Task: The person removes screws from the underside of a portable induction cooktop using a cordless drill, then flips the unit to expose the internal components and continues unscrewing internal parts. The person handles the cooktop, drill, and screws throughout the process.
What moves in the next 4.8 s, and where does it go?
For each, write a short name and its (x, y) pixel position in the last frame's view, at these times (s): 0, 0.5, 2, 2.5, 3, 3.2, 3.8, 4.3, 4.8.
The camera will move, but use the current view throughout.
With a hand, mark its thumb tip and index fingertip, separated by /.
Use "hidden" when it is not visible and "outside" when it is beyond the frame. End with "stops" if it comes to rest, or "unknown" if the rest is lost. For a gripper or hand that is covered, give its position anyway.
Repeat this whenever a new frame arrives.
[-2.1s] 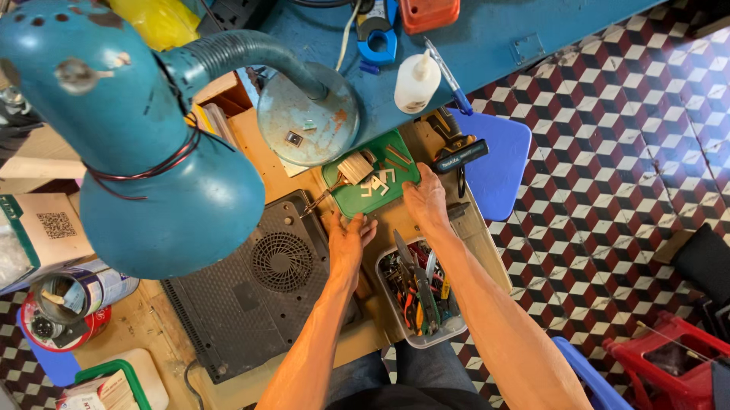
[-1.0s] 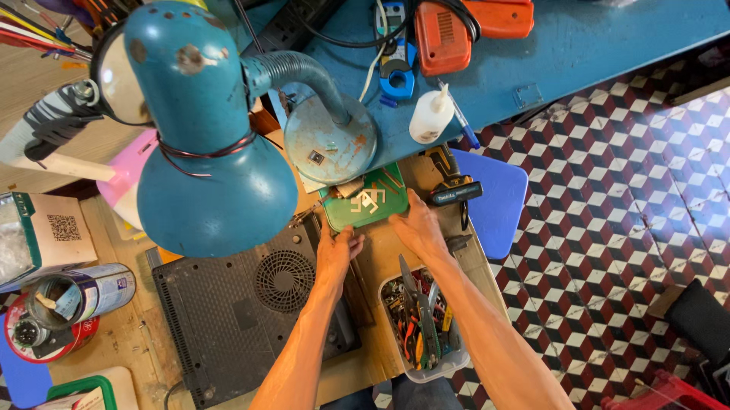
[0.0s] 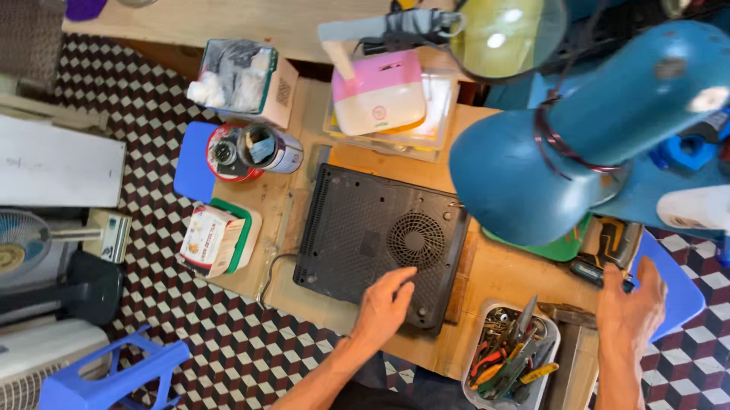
black induction cooktop base: (382, 246) (386, 243) (360, 252) (398, 279) (369, 259) (355, 255) (343, 240) (347, 255) (328, 241)
black glass cooktop top cover: hidden hidden (370, 250) (402, 274) (381, 253) (367, 250) (366, 242) (375, 257) (366, 244)
left hand: (409, 283)/(411, 265) (319, 238)/(301, 224) (344, 193)/(329, 211) (394, 181)/(377, 198) (318, 190)/(305, 204) (315, 190)/(305, 200) (290, 222)/(285, 208) (298, 252)/(292, 238) (296, 236)/(291, 225)
right hand: (608, 266)/(636, 260) (425, 281)/(451, 279) (499, 321)/(476, 300) (428, 312)/(442, 301) (452, 275)/(484, 276) (429, 262)/(457, 267) (434, 272)/(459, 272) (431, 282)/(447, 285) (418, 271)/(429, 270)

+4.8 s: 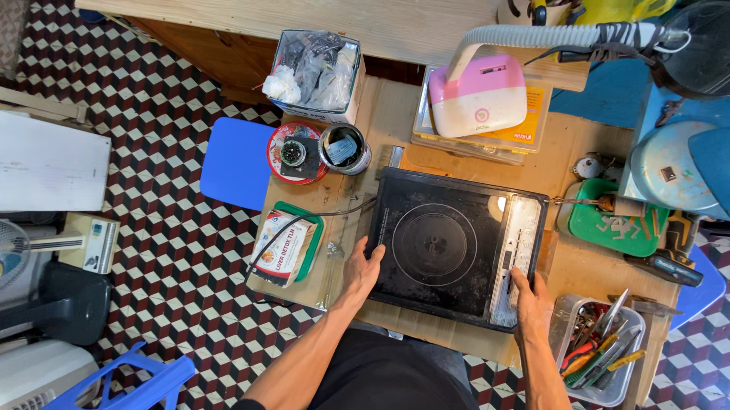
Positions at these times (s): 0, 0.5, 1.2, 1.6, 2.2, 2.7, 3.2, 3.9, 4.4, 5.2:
black induction cooktop base: (456, 251) (464, 230) stops
black glass cooktop top cover: (456, 249) (448, 252) (440, 302) (453, 368) (455, 337) (455, 338) (412, 350) (182, 235) (232, 177) (233, 150)
left hand: (382, 247)/(367, 237) (375, 245)/(360, 242) (310, 271)/(328, 280) (264, 321)/(312, 335) (328, 378)/(375, 358) (342, 377)/(372, 363) outside (174, 281)/(176, 278) (221, 207)/(223, 207) (225, 206)/(228, 210)
right hand: (518, 271)/(519, 269) (524, 277)/(529, 279) (571, 319)/(557, 325) (565, 303)/(539, 301) (574, 311)/(544, 311) (575, 315)/(545, 318) (478, 282)/(454, 278) (371, 309)/(367, 303) unknown

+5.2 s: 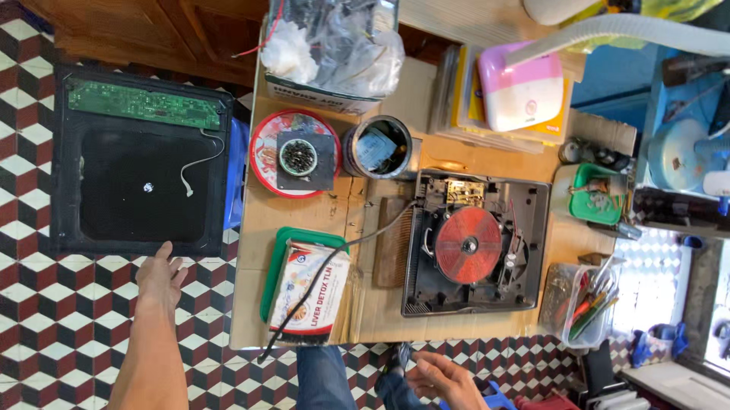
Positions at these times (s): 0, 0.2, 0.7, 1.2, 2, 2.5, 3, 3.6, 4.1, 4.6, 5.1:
yellow and black cordless drill: (622, 225) (622, 225) (622, 225) (622, 225) (621, 198) (686, 268) outside (578, 352) (568, 337) (554, 329) (569, 323)
left hand: (169, 245)/(168, 247) (145, 243)/(128, 233) (431, 270)/(429, 261) (520, 293)/(505, 280) (423, 384)/(409, 387) (459, 358)/(441, 352) (460, 314)/(451, 305) (467, 288)/(461, 279) (469, 284)/(464, 283) (471, 282)/(463, 283) (483, 288)/(477, 280)
right hand: (426, 358)/(418, 358) (452, 356)/(440, 350) (651, 342)/(629, 334) (665, 297)/(647, 292) (626, 181)/(627, 177) (671, 270)/(672, 267) outside (588, 384)/(583, 370) (577, 363)/(575, 357) (571, 359)/(578, 305) (577, 349)/(580, 309)

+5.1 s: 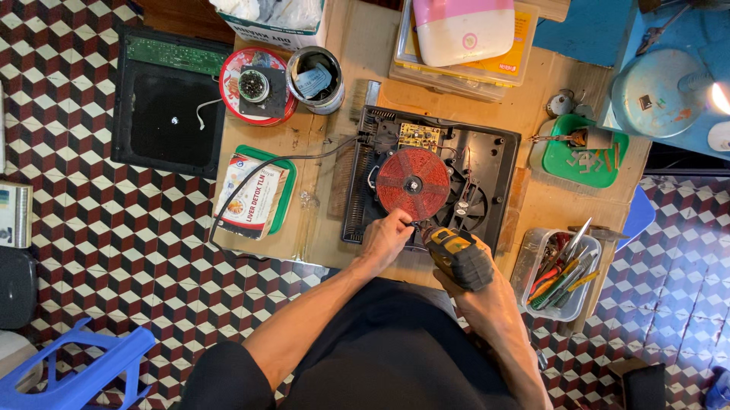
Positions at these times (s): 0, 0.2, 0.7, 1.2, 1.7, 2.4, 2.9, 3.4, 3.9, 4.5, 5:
yellow and black cordless drill: (459, 257) (461, 258) (468, 258) (514, 237) (518, 201) (490, 180) (491, 173) (498, 180) (544, 235) (514, 276) (435, 206)
left hand: (409, 229)/(407, 222) (414, 228)/(414, 221) (415, 227)/(412, 222) (419, 220)/(411, 218) (443, 181)/(442, 167) (442, 177)/(444, 170) (446, 174)/(446, 169) (442, 177)/(437, 174) (441, 163)/(437, 163) (364, 223)/(364, 224) (359, 181)/(357, 173)
right hand: (437, 270)/(462, 240) (438, 272)/(451, 258) (444, 275)/(456, 255) (479, 253)/(492, 254) (481, 217)/(490, 216) (465, 197)/(496, 167) (472, 195)/(504, 157) (465, 201)/(491, 184) (501, 251)/(511, 249) (479, 291)/(491, 284) (412, 227)/(423, 220)

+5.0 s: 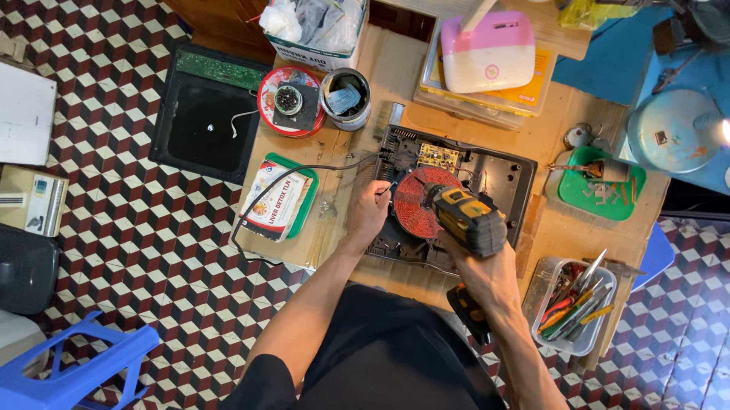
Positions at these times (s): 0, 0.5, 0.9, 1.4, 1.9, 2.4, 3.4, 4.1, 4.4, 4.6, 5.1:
yellow and black cordless drill: (468, 219) (458, 193) (458, 192) (433, 168) (434, 162) (437, 163) (442, 165) (512, 244) (546, 314) (540, 333) (547, 345)
left hand: (389, 192)/(387, 184) (404, 185)/(401, 167) (403, 181)/(402, 168) (405, 180)/(403, 165) (407, 179)/(402, 167) (407, 180)/(404, 168) (409, 179)/(405, 172) (395, 223)/(390, 220) (398, 221)/(393, 223) (409, 220)/(407, 227) (459, 233)/(458, 182)
right hand: (443, 237)/(452, 233) (433, 211)/(441, 207) (433, 209)/(443, 205) (414, 193)/(438, 162) (414, 188)/(438, 157) (415, 189)/(446, 157) (417, 190)/(443, 170) (477, 260)/(488, 258) (506, 320)/(517, 322) (502, 333)/(511, 332) (512, 343)/(533, 321)

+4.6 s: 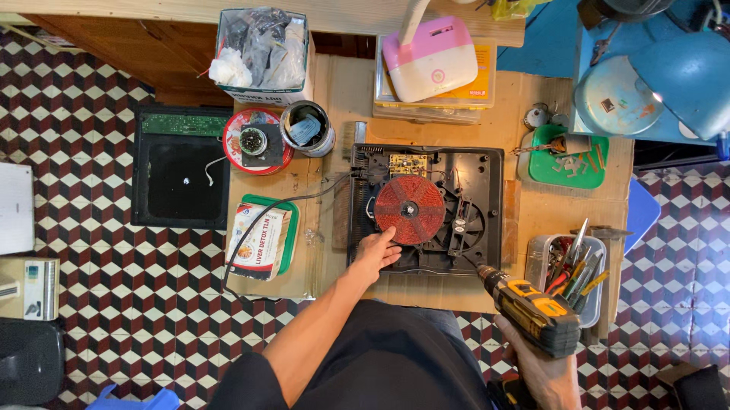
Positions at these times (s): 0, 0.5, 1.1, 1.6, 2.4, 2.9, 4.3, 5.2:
yellow and black cordless drill: (534, 314) (543, 325) (563, 281) (524, 280) (441, 242) (442, 238) (430, 224) (435, 227)
round copper induction coil: (409, 210) (411, 207) (391, 206) (340, 211) (322, 212) stops
left hand: (394, 229)/(393, 236) (442, 232)/(430, 184) (383, 222)/(376, 190) (315, 227)/(304, 200) (302, 228)/(296, 215) (305, 241)/(291, 230) (386, 246)/(387, 218) (394, 239)/(391, 220)
right hand: (498, 321)/(508, 319) (509, 329)/(526, 303) (541, 300)/(548, 290) (494, 296)/(501, 284) (418, 260)/(428, 254) (418, 256)/(428, 252) (418, 244)/(428, 230) (411, 245)/(422, 240)

